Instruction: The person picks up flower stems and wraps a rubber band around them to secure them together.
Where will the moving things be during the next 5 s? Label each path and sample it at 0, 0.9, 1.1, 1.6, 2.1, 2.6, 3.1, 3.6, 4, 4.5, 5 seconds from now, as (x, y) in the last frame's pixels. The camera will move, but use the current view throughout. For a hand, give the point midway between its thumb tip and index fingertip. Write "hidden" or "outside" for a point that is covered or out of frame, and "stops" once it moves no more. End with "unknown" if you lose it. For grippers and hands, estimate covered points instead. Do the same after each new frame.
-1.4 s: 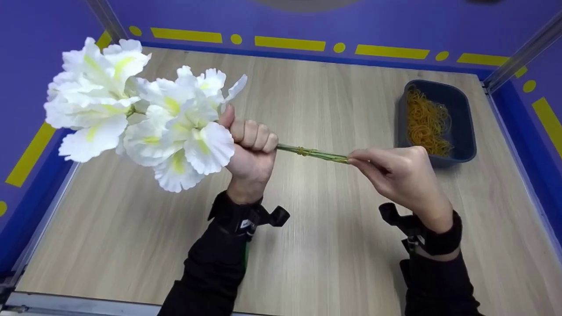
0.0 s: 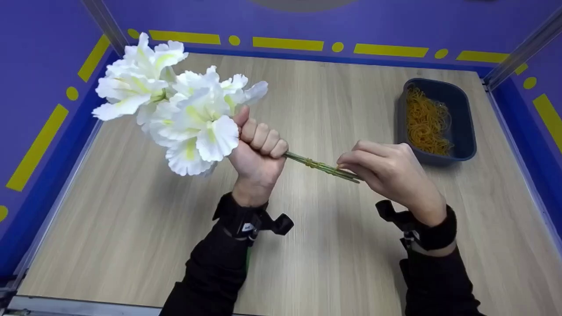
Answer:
bunch of white flowers with green stems: (206, 123) (221, 122) (220, 122) (226, 119) (226, 118) (227, 117) (224, 116) (223, 115) (230, 113) (237, 108) (243, 99)
left hand: (250, 130) (261, 131) (259, 130) (267, 133) (267, 133) (268, 133) (265, 132) (265, 132) (269, 132) (271, 128) (283, 124)
right hand: (343, 169) (332, 170) (325, 173) (316, 176) (317, 183) (318, 185) (317, 183) (313, 180) stops

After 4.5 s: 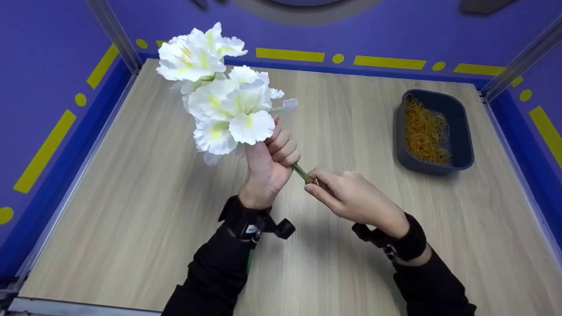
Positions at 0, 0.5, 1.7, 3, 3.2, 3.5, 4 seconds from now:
bunch of white flowers with green stems: (240, 115) (246, 106) (310, 93) (314, 135) (313, 137) (313, 139) hidden
left hand: (272, 135) (284, 131) (314, 135) (311, 166) (312, 170) (313, 172) unknown
right hand: (312, 192) (311, 189) (312, 170) (312, 187) stops

